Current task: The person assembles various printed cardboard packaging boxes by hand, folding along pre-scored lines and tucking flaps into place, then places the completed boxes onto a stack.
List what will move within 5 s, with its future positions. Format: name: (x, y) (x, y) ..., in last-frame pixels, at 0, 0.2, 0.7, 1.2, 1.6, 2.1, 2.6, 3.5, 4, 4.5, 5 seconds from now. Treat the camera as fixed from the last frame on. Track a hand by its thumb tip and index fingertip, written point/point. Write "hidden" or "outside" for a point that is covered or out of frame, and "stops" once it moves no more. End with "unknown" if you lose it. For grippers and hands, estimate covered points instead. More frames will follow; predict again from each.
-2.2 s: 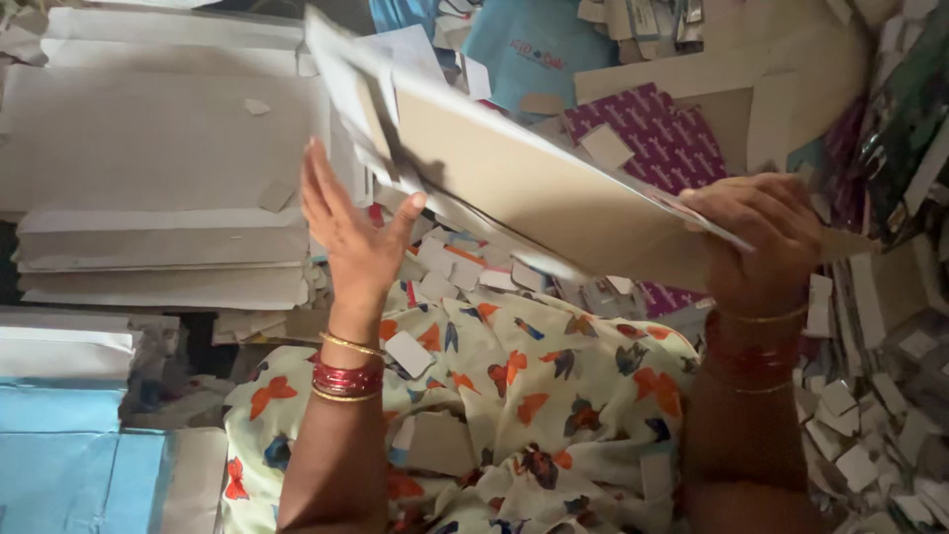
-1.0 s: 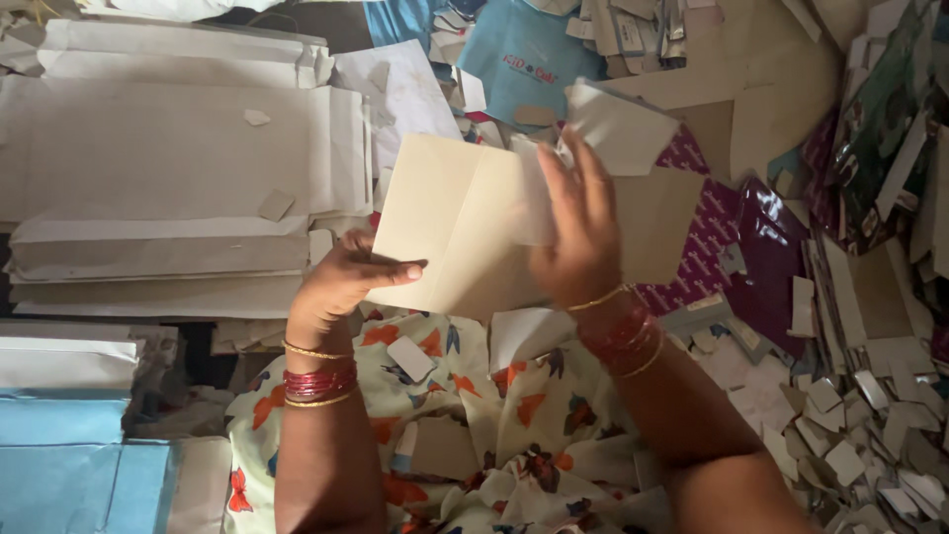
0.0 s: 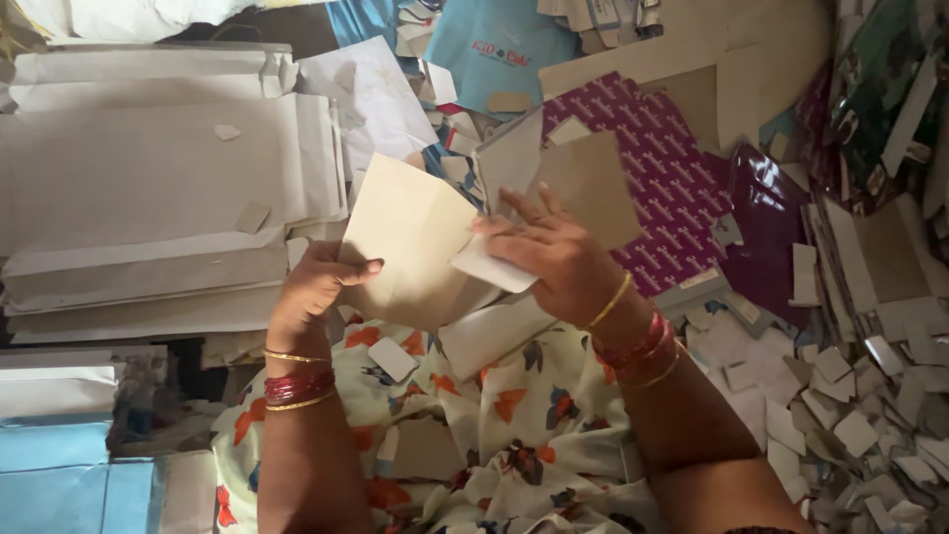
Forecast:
grey and pink Jasmine cardboard box: (486, 237) (483, 237) (498, 218) (497, 211) (482, 219) (477, 248) (595, 136) (530, 164) (463, 177) (382, 197) (482, 127)
left hand: (377, 268)/(371, 267) (372, 265)/(372, 263) (420, 242)/(393, 218) (394, 211)/(390, 222) (410, 232)/(397, 255) (408, 242)/(384, 246) (467, 236)/(377, 190) (382, 243)/(361, 197) (301, 213)/(326, 197) (363, 230)/(376, 200) (317, 213)/(302, 169)
right hand: (511, 247)/(486, 243) (498, 271)/(484, 267) (466, 299)/(430, 298) (456, 408)/(461, 409) (538, 221)/(517, 162) (574, 183)/(575, 179) (693, 179)/(694, 176) (693, 164)/(686, 152) (665, 157)/(680, 143) (512, 231)/(481, 203) (645, 158)/(658, 128)

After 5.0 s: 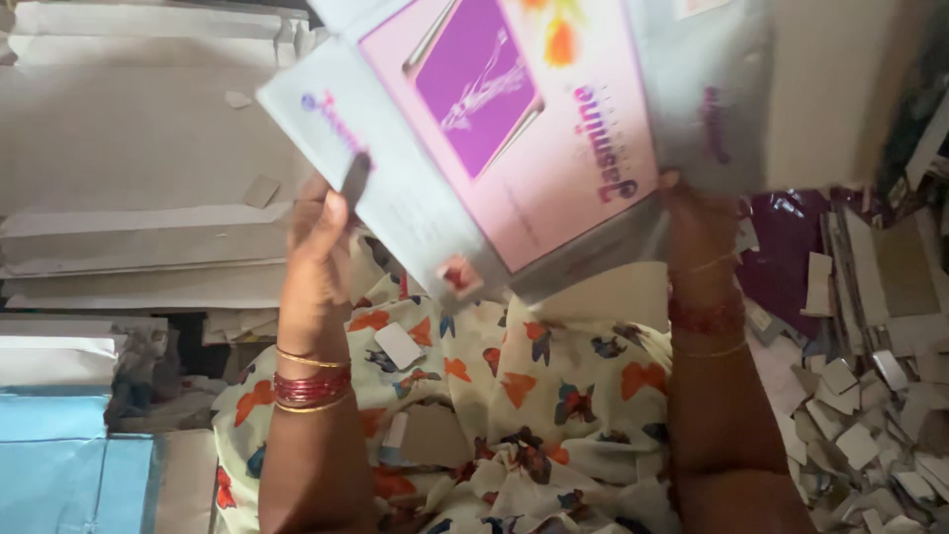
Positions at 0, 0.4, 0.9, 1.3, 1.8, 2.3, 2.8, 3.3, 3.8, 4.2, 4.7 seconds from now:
grey and pink Jasmine cardboard box: (512, 119) (510, 111) (412, 185) (366, 99) (239, 186) (225, 162) (234, 165) stops
purple patterned cardboard box: (643, 164) (643, 164) (643, 164) (643, 164) (643, 164) (643, 164) (663, 169) (818, 146) (644, 179) (635, 184) (608, 185)
left hand: (340, 200)/(325, 157) (352, 226)/(342, 196) (320, 234)/(305, 237) (248, 216)/(242, 221) (173, 288)/(148, 299) (194, 266)/(102, 304) (431, 266)/(421, 250) (454, 271)/(447, 253) (452, 273)/(443, 254) (451, 277)/(442, 255) (450, 286)/(445, 261)
right hand: (667, 158)/(681, 129) (652, 167)/(655, 149) (555, 235)/(556, 220) (569, 196)/(572, 166) (530, 245)/(523, 235) (609, 219)/(637, 199) (572, 197)/(577, 189) (781, 199)/(813, 197) (620, 247)/(617, 240) (553, 257)/(549, 213) (539, 264)/(526, 218)

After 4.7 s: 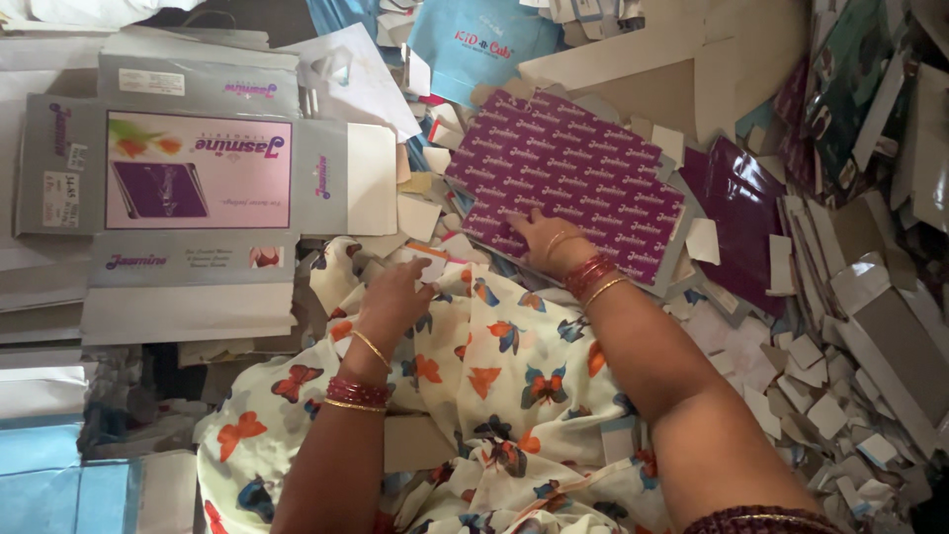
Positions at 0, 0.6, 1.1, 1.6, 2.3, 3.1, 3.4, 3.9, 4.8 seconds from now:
purple patterned cardboard box: (566, 181) (571, 159) (579, 148) (632, 55) (443, 180) (459, 187) (471, 185) (484, 201) (475, 188)
left hand: (433, 286)/(427, 261) (435, 294)/(429, 268) (433, 293)/(428, 266) (440, 288)/(434, 259) (383, 236)/(342, 242) (393, 275)/(391, 270) (394, 268)/(399, 272) (363, 269)/(378, 258) (348, 251)/(351, 235)
right hand: (521, 260)/(507, 215) (521, 238)/(501, 195) (533, 216)/(526, 185) (670, 135)/(669, 134) (514, 195)/(515, 172) (557, 192)/(607, 152) (479, 280)/(482, 220) (577, 195)/(566, 189) (611, 419)/(588, 376)

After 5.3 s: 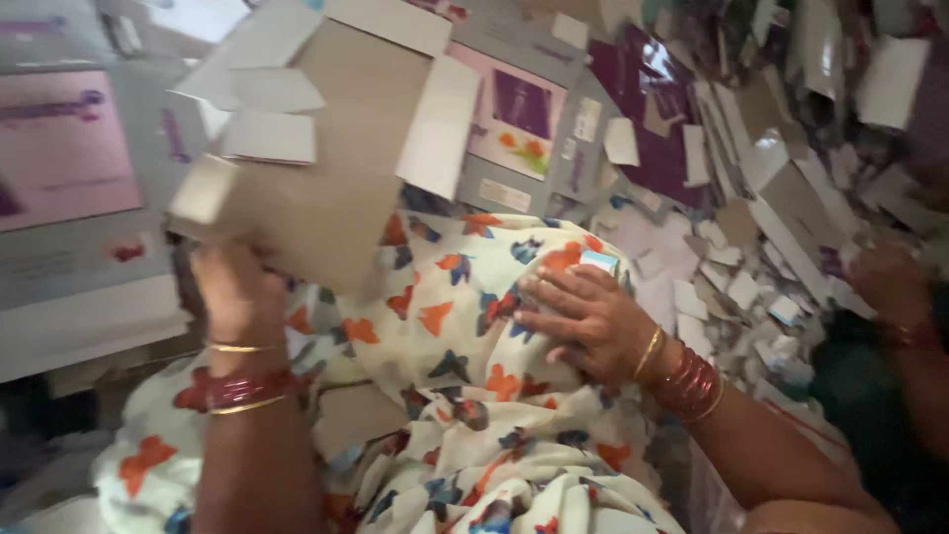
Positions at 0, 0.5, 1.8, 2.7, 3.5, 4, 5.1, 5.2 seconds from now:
purple patterned cardboard box: (334, 141) (401, 131) (408, 146) (417, 156) (383, 157) (399, 135) (430, 165) (432, 165)
left hand: (262, 250)/(263, 236) (316, 245)/(333, 253) (296, 239)/(297, 243) (314, 253)/(309, 246) (354, 273)/(363, 261) (224, 191)/(165, 165) (339, 214)/(275, 208) (341, 216)/(268, 208)
right hand: (564, 340)/(554, 301) (415, 210)/(411, 132) (427, 187)/(430, 164) (438, 137)/(442, 95) (413, 153)/(422, 138) (493, 113)/(498, 94) (486, 116)/(469, 94) (490, 116)/(474, 88)

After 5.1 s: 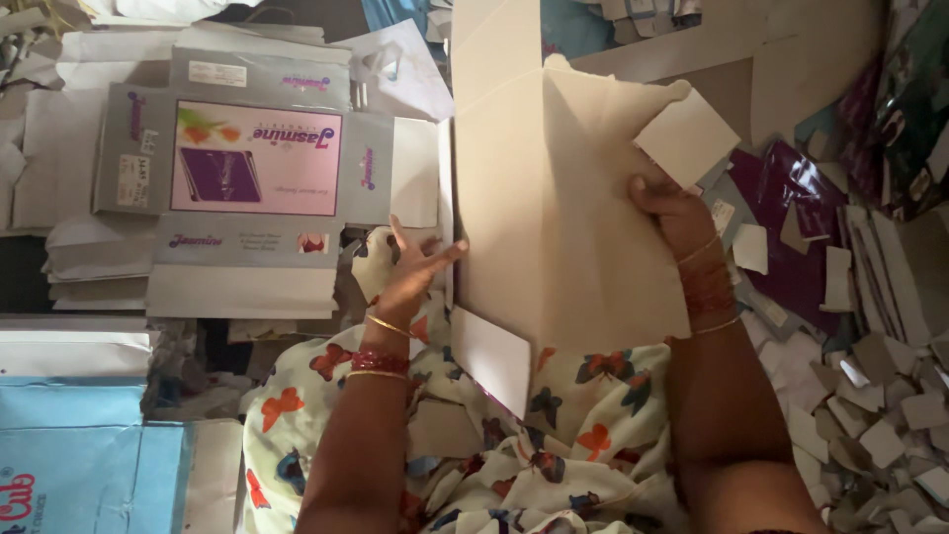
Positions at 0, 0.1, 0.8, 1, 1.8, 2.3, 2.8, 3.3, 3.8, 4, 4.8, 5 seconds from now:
purple patterned cardboard box: (556, 215) (558, 215) (513, 244) (513, 241) (489, 214) (468, 188) (455, 191) (492, 206) (453, 192) (447, 189) (482, 203) (479, 202)
left hand: (461, 246)/(401, 224) (461, 247)/(395, 223) (439, 264)/(365, 227) (433, 265)/(365, 235) (361, 213)/(386, 213) (342, 217)/(363, 207) (323, 218)/(362, 206) (340, 223)/(359, 215) (301, 219)/(346, 199) (303, 217)/(338, 203) (385, 233)/(370, 217) (462, 273)/(436, 213)
right hand: (628, 181)/(612, 155) (631, 181)/(620, 150) (644, 179)/(687, 144) (706, 162)/(713, 155) (519, 284)/(506, 231) (491, 336)/(483, 327) (486, 336)/(477, 267) (467, 352)/(459, 335) (494, 339)/(472, 335) (590, 261)/(573, 246) (555, 362)/(503, 303) (509, 335)/(497, 332)

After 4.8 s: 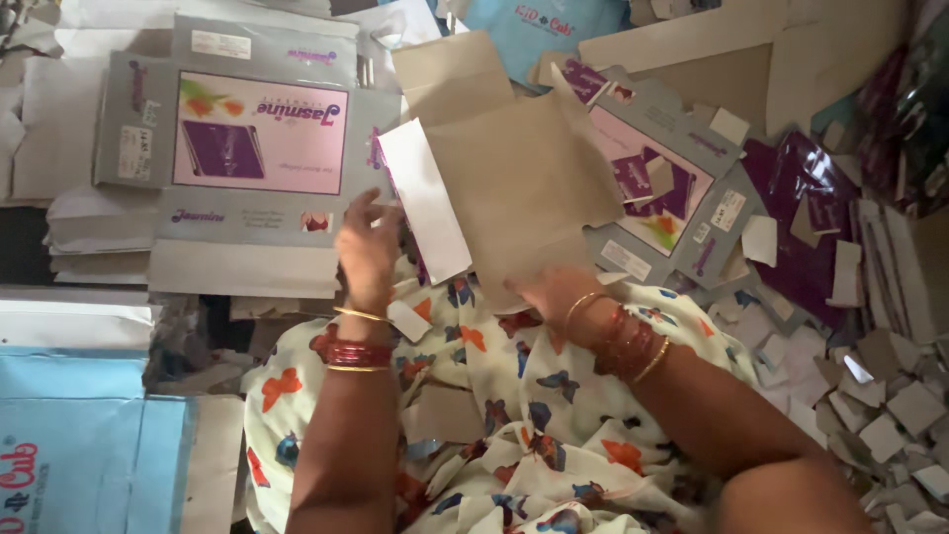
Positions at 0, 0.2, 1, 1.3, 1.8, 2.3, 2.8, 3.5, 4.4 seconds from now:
purple patterned cardboard box: (497, 185) (494, 184) (521, 135) (595, 131) (525, 191) (502, 135) (249, 131) (264, 144) (268, 146)
left hand: (398, 212)/(384, 195) (473, 256)/(450, 194) (413, 205)/(412, 160) (408, 189)/(395, 171) (402, 242)/(385, 223) (346, 192)/(274, 158) (247, 244)/(231, 243) (242, 265)/(236, 266) (215, 252)/(213, 252)
right hand: (562, 347)/(513, 286) (518, 318)/(505, 315) (675, 202)/(670, 184) (722, 194)/(736, 189) (672, 240)/(680, 224) (671, 179)/(684, 149) (460, 163)/(463, 145) (431, 195)/(438, 168) (443, 177)/(438, 165)

